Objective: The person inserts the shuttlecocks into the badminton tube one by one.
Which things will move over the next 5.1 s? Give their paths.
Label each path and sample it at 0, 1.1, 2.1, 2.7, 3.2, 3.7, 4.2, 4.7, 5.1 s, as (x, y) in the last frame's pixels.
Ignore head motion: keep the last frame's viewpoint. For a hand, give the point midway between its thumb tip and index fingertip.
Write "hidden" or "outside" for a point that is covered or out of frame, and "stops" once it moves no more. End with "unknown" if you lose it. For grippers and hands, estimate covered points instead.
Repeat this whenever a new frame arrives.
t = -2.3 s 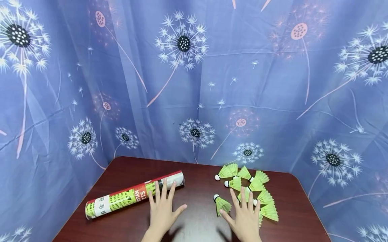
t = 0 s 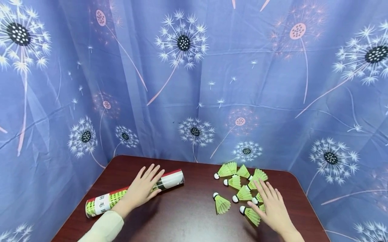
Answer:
red badminton tube: (135, 194) (135, 194) (135, 193) (135, 193) (135, 193) (138, 192) (144, 191) (147, 192) (149, 192)
yellow shuttlecock: (258, 199) (258, 199) (258, 199) (258, 199) (258, 199) (258, 199) (262, 197) (264, 194) (266, 190)
left hand: (165, 179) (146, 186) (143, 192) (143, 192) (143, 193) (145, 193) (150, 192) (152, 193) (152, 194)
right hand: (253, 192) (267, 193) (274, 194) (272, 192) (271, 192) (271, 194) (272, 197) (276, 196) (279, 193)

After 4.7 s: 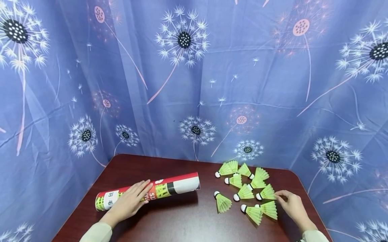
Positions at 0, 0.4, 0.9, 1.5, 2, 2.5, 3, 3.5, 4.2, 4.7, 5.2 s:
red badminton tube: (148, 192) (149, 192) (150, 193) (151, 194) (154, 194) (153, 195) (155, 195) (156, 195) (158, 197) (158, 197) (154, 197)
yellow shuttlecock: (266, 194) (269, 190) (262, 183) (245, 180) (232, 179) (219, 182) (212, 184) (210, 185) (209, 186) (209, 187) hidden
left hand: (153, 193) (153, 194) (154, 195) (156, 197) (157, 196) (157, 197) stops
right hand: (277, 195) (281, 192) (274, 185) (258, 183) (244, 183) (231, 185) (223, 189) (218, 191) (212, 194) (211, 195) (221, 191)

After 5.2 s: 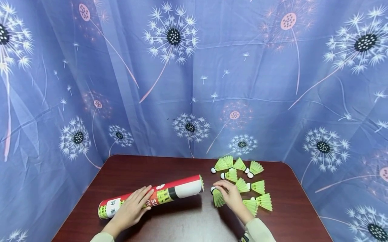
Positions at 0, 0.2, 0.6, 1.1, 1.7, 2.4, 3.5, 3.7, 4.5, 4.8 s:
yellow shuttlecock: (218, 197) (218, 197) (218, 197) (218, 197) (217, 194) (219, 191) (219, 184) (217, 182) (210, 182) (209, 183)
right hand: (216, 186) (223, 186) (230, 189) (228, 196) (224, 195) (225, 194) (228, 187) (227, 185) (218, 185) (214, 186)

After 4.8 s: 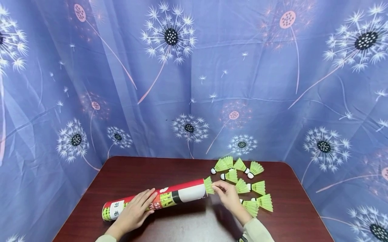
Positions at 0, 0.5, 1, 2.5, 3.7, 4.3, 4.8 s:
right hand: (214, 187) (212, 189) (208, 191) (239, 181) (248, 183) (247, 185) (246, 185)

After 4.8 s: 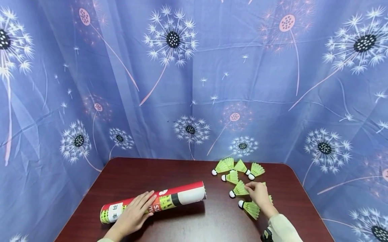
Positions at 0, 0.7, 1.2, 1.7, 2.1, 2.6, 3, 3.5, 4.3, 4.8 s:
yellow shuttlecock: (239, 190) (231, 185) (219, 186) (211, 188) (207, 189) (207, 190) (205, 191) hidden hidden hidden
right hand: (247, 187) (241, 184) (230, 186) (220, 189) (214, 190) (209, 192) (207, 193) (207, 194) (244, 181) (265, 179)

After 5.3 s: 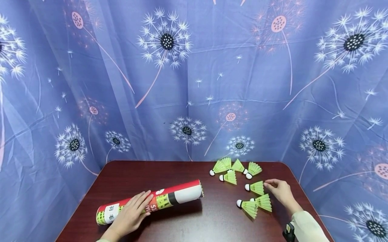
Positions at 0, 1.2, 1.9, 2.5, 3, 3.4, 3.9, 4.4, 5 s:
yellow shuttlecock: (255, 188) (256, 187) (257, 183) (250, 178) (237, 179) (226, 181) (214, 184) (211, 186) (209, 188)
right hand: (267, 184) (265, 187) (266, 182) (259, 177) (245, 178) (234, 181) (222, 183) (216, 185) (211, 187)

